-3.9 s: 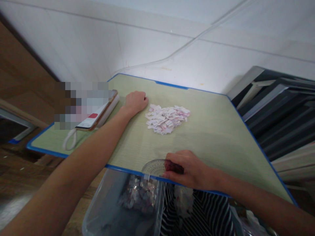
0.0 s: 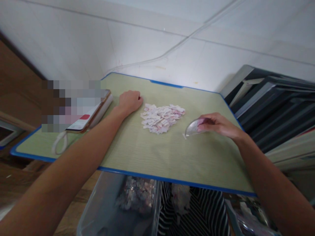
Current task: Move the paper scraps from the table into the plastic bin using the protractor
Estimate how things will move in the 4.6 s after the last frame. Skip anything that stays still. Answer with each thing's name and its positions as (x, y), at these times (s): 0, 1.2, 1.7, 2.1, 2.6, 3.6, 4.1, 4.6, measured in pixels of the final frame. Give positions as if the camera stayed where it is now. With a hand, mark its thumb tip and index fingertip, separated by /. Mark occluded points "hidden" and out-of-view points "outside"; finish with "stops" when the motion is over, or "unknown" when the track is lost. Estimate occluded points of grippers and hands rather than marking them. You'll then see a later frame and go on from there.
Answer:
clear plastic protractor: (197, 127) (195, 128) (196, 109) (191, 112) (185, 122) (180, 127) (173, 139) (186, 138)
white paper scrap: hidden hidden hidden hidden hidden (161, 147) (158, 145) (158, 139)
right hand: (195, 129)/(199, 129) (194, 131)/(196, 131) (195, 109)/(193, 110) (189, 112)/(187, 114) (185, 123)/(185, 126) (184, 128)/(181, 131) (174, 138)/(171, 141) (187, 139)/(187, 143)

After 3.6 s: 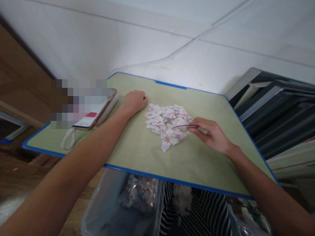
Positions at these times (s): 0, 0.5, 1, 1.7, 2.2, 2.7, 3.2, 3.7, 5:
clear plastic protractor: (185, 128) (177, 139) (190, 139) (183, 136) (181, 139) (180, 142) (168, 157) (165, 159) (183, 137)
white paper scrap: (165, 147) (162, 145) (162, 139) stops
right hand: (188, 129)/(186, 132) (178, 138)/(175, 142) (191, 140)/(191, 144) (186, 135)/(183, 139) (185, 139)/(183, 144) (183, 142)/(183, 148) (171, 155)/(172, 161) (166, 161)/(169, 165) (186, 137)/(192, 143)

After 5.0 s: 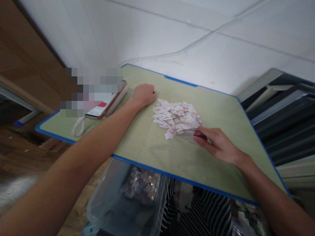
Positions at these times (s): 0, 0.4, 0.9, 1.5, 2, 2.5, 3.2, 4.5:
clear plastic protractor: (191, 136) (192, 136) (194, 139) (208, 163) (215, 174) (191, 141) (191, 145) hidden
narrow white paper scrap: hidden hidden (175, 141) (171, 141) (171, 141) (171, 141) (172, 147) hidden
right hand: (194, 136)/(201, 143) (193, 137)/(200, 143) (194, 138)/(201, 145) (204, 162)/(216, 167) (208, 177)/(228, 179) (190, 140)/(199, 147) (189, 142)/(199, 148) unknown

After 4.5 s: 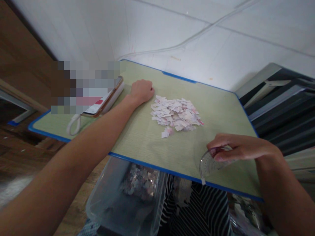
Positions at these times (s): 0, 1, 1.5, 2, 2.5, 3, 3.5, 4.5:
clear plastic protractor: hidden (189, 140) (204, 153) (214, 159) (207, 140) (203, 133) (206, 138) (204, 145)
white paper scrap: (165, 134) (170, 147) (188, 168) (202, 176) (187, 148) (183, 137) (177, 157) (177, 157)

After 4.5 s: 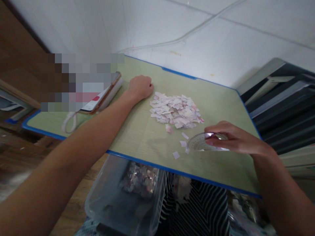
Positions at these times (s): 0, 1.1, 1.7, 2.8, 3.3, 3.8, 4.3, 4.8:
clear plastic protractor: (204, 142) (212, 159) (208, 154) (192, 143) (199, 154) (201, 147) (190, 129) (188, 137)
white paper scrap: (176, 155) (176, 155) (176, 155) (176, 157) (186, 173) hidden hidden hidden
pink paper scrap: (169, 128) (169, 128) (169, 128) (169, 128) (169, 128) (169, 128) (169, 128) (168, 144)
right hand: (200, 142)/(215, 145) (208, 160)/(223, 161) (204, 153)/(216, 156) (190, 144)/(202, 147) (195, 154)/(209, 157) (198, 146)/(210, 149) (186, 131)/(196, 137) (186, 136)/(197, 140)

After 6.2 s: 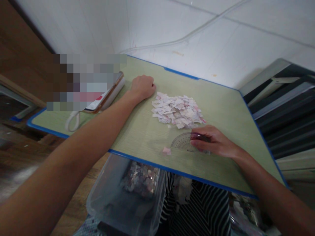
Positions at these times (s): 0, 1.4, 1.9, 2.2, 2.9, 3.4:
clear plastic protractor: (188, 142) (208, 155) (213, 166) (195, 140) (188, 143) (187, 145)
right hand: (187, 142)/(198, 147) (204, 155)/(218, 157) (209, 168)/(227, 167) (192, 141)/(203, 146) (186, 144)/(197, 148) (186, 144)/(199, 150)

